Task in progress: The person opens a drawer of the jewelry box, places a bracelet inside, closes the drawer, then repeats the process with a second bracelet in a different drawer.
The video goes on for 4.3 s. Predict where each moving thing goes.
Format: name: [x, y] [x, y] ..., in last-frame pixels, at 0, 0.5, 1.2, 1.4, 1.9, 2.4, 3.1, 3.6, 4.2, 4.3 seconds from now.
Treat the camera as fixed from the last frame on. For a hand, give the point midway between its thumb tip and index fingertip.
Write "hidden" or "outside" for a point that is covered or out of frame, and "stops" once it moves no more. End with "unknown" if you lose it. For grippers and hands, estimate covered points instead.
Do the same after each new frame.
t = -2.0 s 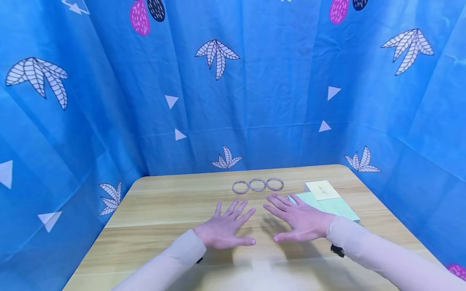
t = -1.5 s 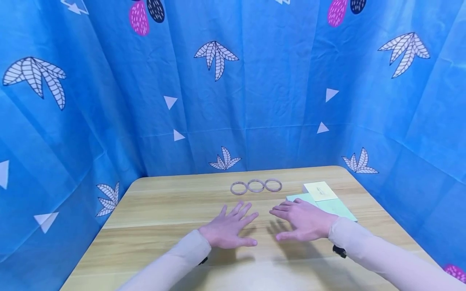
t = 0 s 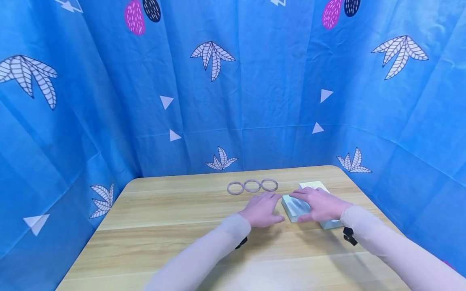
light blue jewelry box with sliding drawer: [297, 207] [298, 206] [298, 205] [298, 205] [298, 206] [297, 205] [286, 206] [274, 208] [261, 209] [259, 209]
left hand: [281, 207] [289, 204] [292, 206] [292, 207] [292, 207] [290, 206] [279, 205] [268, 206] [255, 207] [252, 208]
right hand: [291, 208] [295, 207] [296, 206] [296, 206] [296, 206] [295, 205] [284, 206] [273, 206] [260, 207] [257, 207]

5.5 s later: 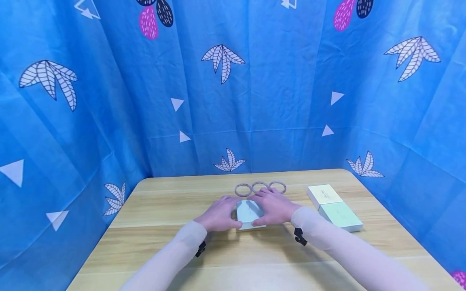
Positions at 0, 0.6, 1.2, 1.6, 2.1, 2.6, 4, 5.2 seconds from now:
light blue jewelry box with sliding drawer: [250, 213] [240, 214] [230, 216] [225, 216] [222, 216] stops
left hand: [242, 212] [231, 213] [222, 214] [217, 214] [213, 214] [211, 213] [207, 213] [214, 199]
right hand: [247, 212] [236, 213] [227, 215] [222, 216] [218, 216] [216, 215] [219, 215] [220, 214]

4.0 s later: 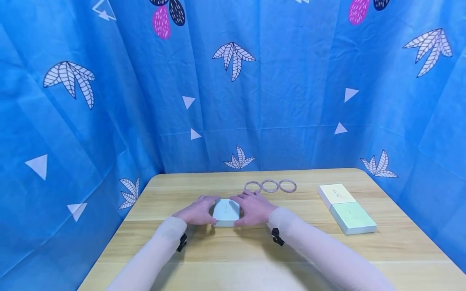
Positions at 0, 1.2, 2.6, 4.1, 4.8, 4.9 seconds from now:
left hand: [217, 210] [224, 196] unknown
right hand: [228, 212] [229, 210] [238, 208] [237, 214] stops

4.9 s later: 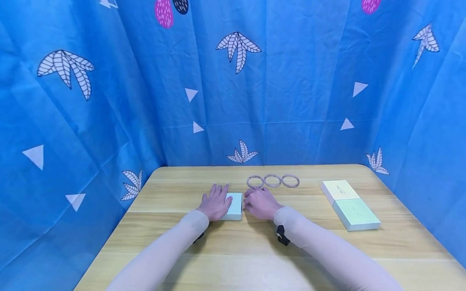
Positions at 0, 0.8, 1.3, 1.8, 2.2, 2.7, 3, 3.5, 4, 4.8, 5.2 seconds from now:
right hand: [242, 207] [249, 208] [255, 207] [258, 207] [260, 208] [262, 209] [263, 208] [261, 195] [251, 188] [247, 186] [246, 185]

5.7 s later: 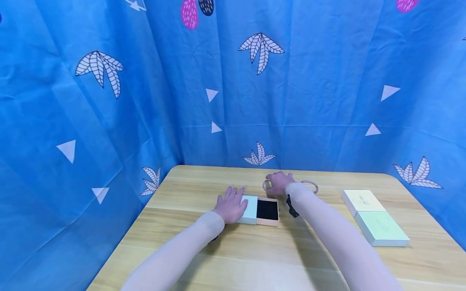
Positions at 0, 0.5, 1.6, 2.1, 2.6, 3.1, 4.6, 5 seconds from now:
pale purple bracelet: [270, 186] [270, 186] [268, 188] [269, 186] [269, 190] [269, 194] [266, 207] [265, 207]
right hand: [264, 187] [263, 188] [261, 185] [262, 187] [262, 190] [262, 196] [260, 208] [258, 209]

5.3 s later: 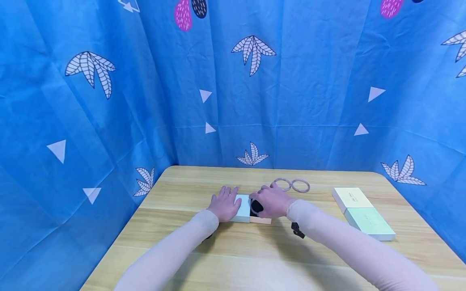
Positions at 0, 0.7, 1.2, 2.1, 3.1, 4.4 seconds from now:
right hand: [251, 207] [250, 207] [256, 206] [261, 209] stops

